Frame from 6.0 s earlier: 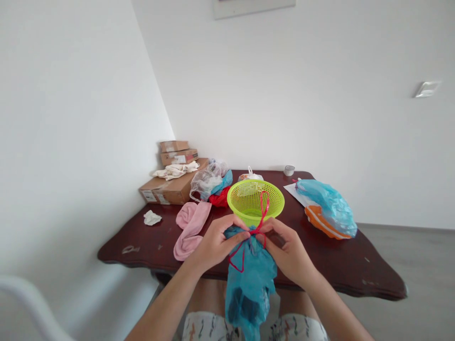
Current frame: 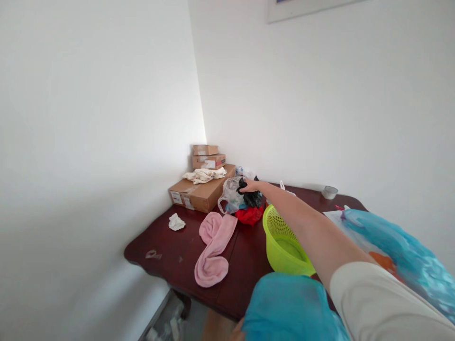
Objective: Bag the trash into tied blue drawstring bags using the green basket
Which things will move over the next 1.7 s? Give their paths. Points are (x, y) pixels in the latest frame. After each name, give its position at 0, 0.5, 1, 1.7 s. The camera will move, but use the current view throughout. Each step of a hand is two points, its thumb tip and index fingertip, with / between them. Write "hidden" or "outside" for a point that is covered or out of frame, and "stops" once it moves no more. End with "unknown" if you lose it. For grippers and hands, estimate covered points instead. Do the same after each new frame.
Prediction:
right hand: (239, 189)/(241, 184) (232, 184)/(236, 175) outside/(247, 287) outside

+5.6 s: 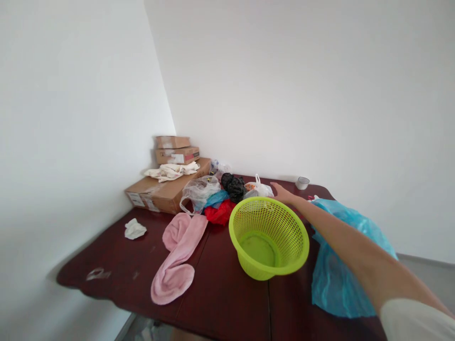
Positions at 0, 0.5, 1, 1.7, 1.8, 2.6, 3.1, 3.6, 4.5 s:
small white bag with orange print: (257, 191) (256, 190) (278, 140) outside outside outside outside outside outside
right hand: (265, 196)/(269, 184) (259, 195)/(263, 192) (291, 158)/(301, 136) outside outside outside outside outside outside

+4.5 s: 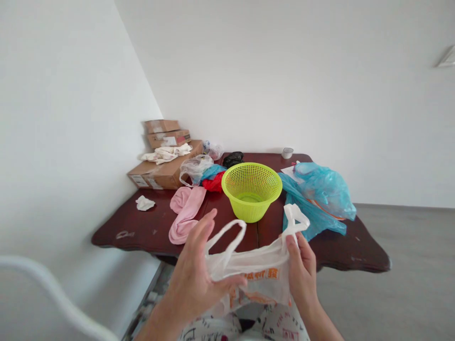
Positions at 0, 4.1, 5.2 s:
small white bag with orange print: (252, 277) hidden (214, 312)

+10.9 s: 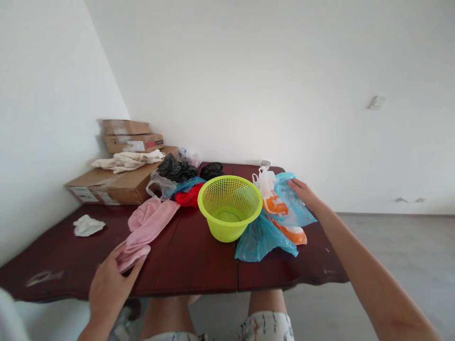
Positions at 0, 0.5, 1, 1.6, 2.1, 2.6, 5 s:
light blue drawstring bag: (293, 199) (296, 199) (299, 200) (298, 205) (281, 215) stops
large translucent bag with orange band: (291, 233) (307, 225) (321, 217) (329, 203) (319, 201) (353, 177) (229, 205)
left hand: (142, 255)/(126, 245) (144, 255)/(126, 245) (141, 258)/(127, 245) (142, 258)/(127, 245) (143, 258)/(126, 243) (168, 258)/(170, 245) (168, 193)/(169, 179)

